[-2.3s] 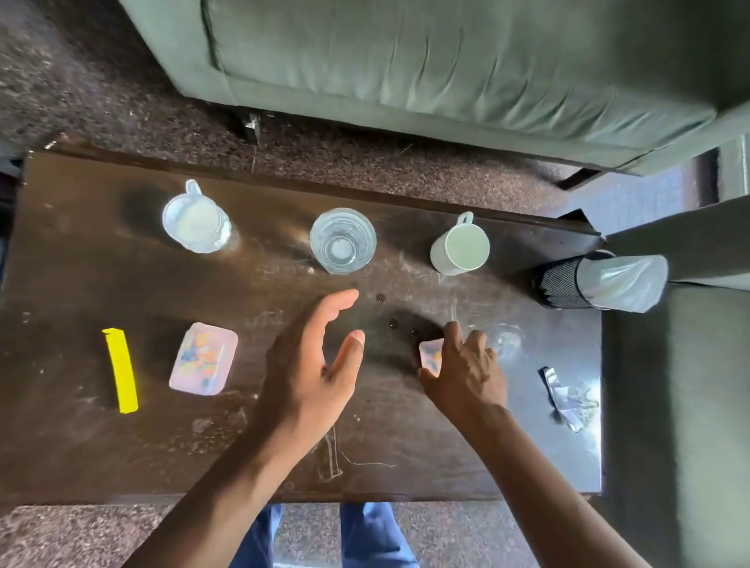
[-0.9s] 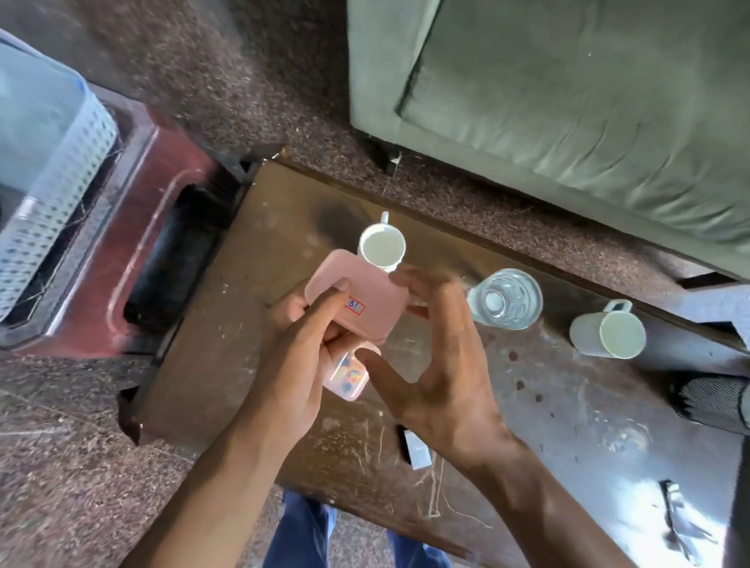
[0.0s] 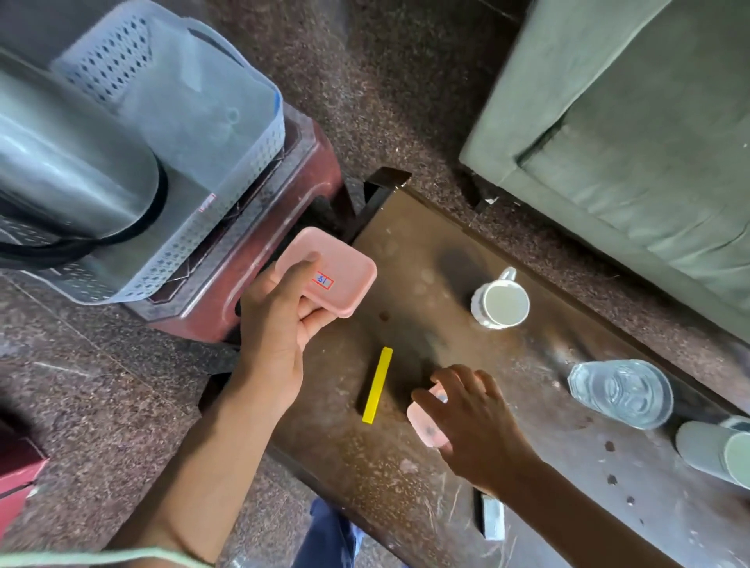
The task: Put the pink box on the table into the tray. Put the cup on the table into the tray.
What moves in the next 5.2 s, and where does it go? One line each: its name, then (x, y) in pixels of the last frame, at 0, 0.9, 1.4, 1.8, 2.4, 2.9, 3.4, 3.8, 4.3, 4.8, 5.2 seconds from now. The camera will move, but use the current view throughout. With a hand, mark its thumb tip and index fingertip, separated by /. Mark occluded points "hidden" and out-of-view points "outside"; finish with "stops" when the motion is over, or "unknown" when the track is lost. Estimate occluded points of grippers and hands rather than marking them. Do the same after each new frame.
pink lidded box: (327, 272) (185, 200) (194, 203) (191, 206) (191, 190) (199, 137) (200, 149) (192, 143) stops
pink lidded box with colorful contents: (429, 417) (140, 65) (128, 91) (125, 96) stops
plain white mug: (717, 452) (717, 452) (717, 452) (717, 452) (717, 452) (717, 452) (717, 452) (717, 452) (717, 452) (717, 452) (733, 456)
left hand: (315, 261)/(319, 256) (132, 170)/(127, 165) (131, 175)/(138, 165) (123, 177)/(142, 175) (101, 178)/(149, 177) (80, 165)/(125, 163) (171, 202)/(183, 185) (215, 215)/(214, 178) (490, 300)/(490, 248) (741, 441)/(749, 397) outside
right hand: (447, 463)/(425, 404) (136, 93)/(154, 57) (139, 127)/(150, 104) (172, 139)/(156, 112) (147, 223)/(148, 158) (185, 166)/(199, 129) (193, 186)/(196, 141) (245, 167)/(246, 148) (585, 385)/(595, 364) (699, 464)/outside (703, 471)/outside

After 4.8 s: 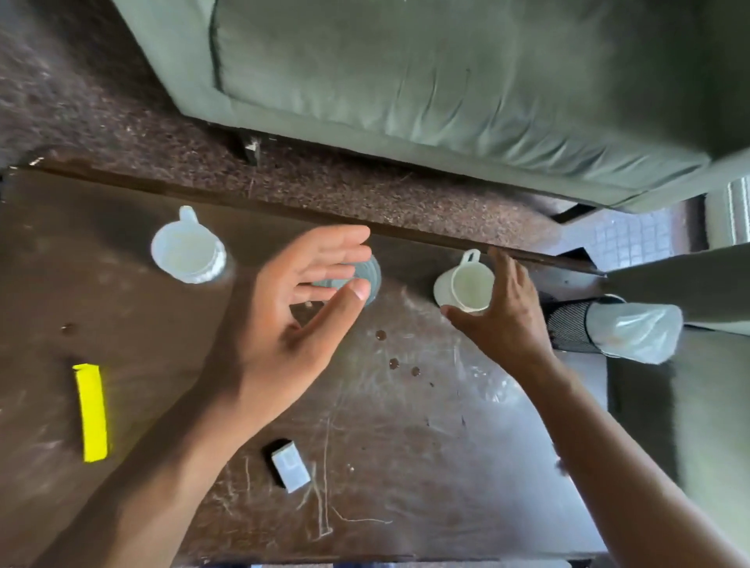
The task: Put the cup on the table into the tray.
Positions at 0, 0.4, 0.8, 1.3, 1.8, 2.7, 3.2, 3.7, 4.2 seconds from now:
plain white mug: (465, 287) (472, 290) (461, 239) (141, 225) outside outside outside outside outside
white patterned teacup: (189, 251) (189, 251) (189, 251) (189, 250) (190, 249) outside outside outside outside
left hand: (357, 285)/(359, 237) (422, 298)/(413, 249) (412, 300)/(388, 221) (200, 282)/(124, 158) outside outside outside outside outside
right hand: (444, 313)/(488, 257) (454, 316)/(487, 277) (436, 284)/(480, 216) (97, 305)/(147, 189) (150, 280)/(198, 213) outside outside outside outside

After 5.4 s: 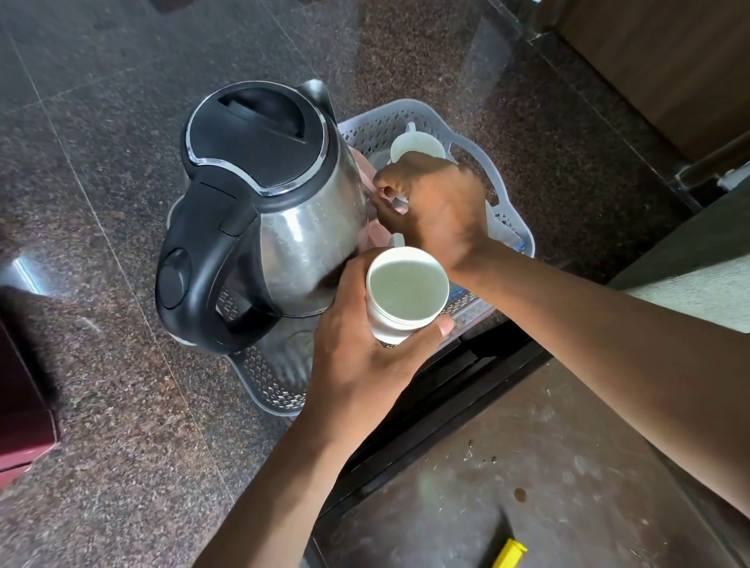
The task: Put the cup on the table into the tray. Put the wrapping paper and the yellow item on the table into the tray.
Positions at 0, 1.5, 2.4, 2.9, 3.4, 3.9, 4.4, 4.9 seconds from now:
plain white mug: (407, 292) (449, 272) (450, 203) (448, 204) (450, 212) stops
left hand: (443, 317)/(391, 247) (478, 309)/(428, 239) (441, 323)/(427, 268) (453, 326)/(434, 256) (587, 405)/(556, 319) outside outside outside
right hand: (376, 193)/(382, 189) (419, 305)/(449, 240) (425, 218)/(470, 188) (429, 221)/(477, 185) (650, 380)/(683, 321) outside outside outside

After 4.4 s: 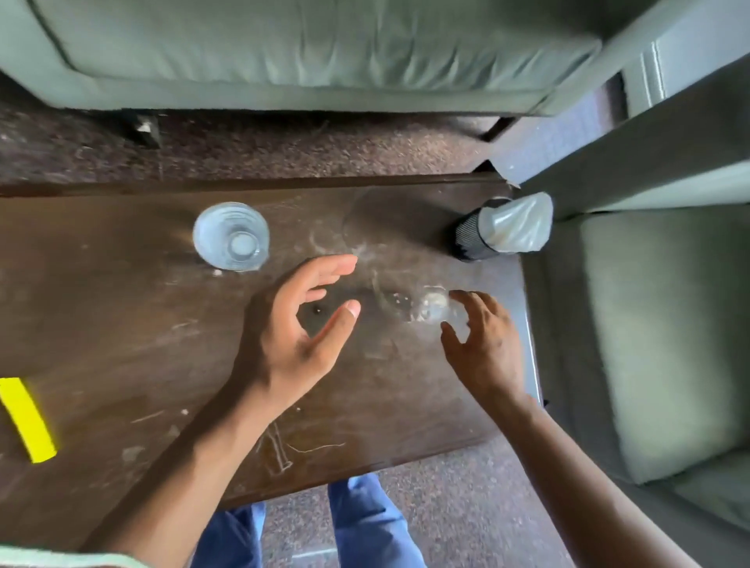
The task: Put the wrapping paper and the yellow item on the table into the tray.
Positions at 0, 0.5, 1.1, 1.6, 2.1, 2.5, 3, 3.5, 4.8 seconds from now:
crumpled white wrapping paper: (449, 353) (496, 336) (415, 332) (238, 365) (83, 374) outside hidden hidden outside
small blue-white packet: (239, 420) (239, 420) (239, 420) (238, 422) (237, 423) (221, 419) outside outside hidden
left hand: (348, 302)/(350, 262) (435, 328)/(434, 296) (373, 299)/(384, 289) (259, 317)/(281, 316) (136, 313)/(167, 313) (33, 330)/(79, 313) outside outside outside
right hand: (446, 329)/(453, 297) (491, 351)/(493, 329) (404, 336)/(410, 318) (267, 385)/(258, 337) (258, 443)/(211, 411) (213, 447)/(187, 413) outside outside outside

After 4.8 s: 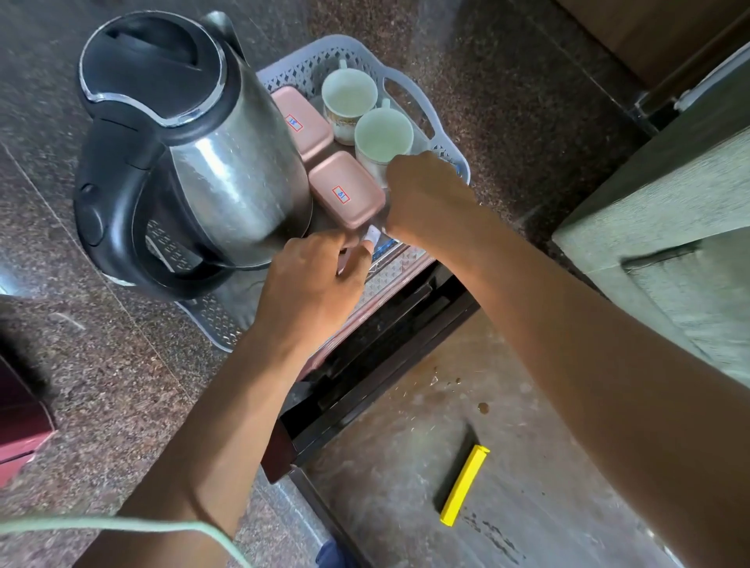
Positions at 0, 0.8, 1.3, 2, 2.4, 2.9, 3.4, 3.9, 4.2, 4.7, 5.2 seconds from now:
crumpled white wrapping paper: (368, 239) (374, 261) hidden hidden hidden hidden hidden hidden hidden hidden hidden
yellow stick-shaped clip: (464, 485) (464, 485) (464, 485) (463, 483) (467, 480) (461, 408) (389, 265) (406, 175) (420, 176) (422, 185) (412, 184)
left hand: (364, 240)/(359, 241) (387, 267)/(371, 240) (454, 473)/(448, 409) (437, 554)/(424, 443) (441, 554)/(426, 443) (466, 449)/(436, 373) (404, 260)/(405, 246) (432, 152)/(396, 182) (421, 199)/(402, 176) (401, 203)/(405, 174) (405, 206)/(402, 182)
right hand: (393, 208)/(397, 185) (495, 420)/(484, 390) (486, 525)/(460, 463) (487, 516)/(465, 482) (495, 511)/(472, 478) (484, 416)/(479, 391) (449, 273)/(439, 262) (436, 204)/(463, 167) (433, 203)/(461, 180) (431, 212)/(456, 188) (425, 215)/(465, 177)

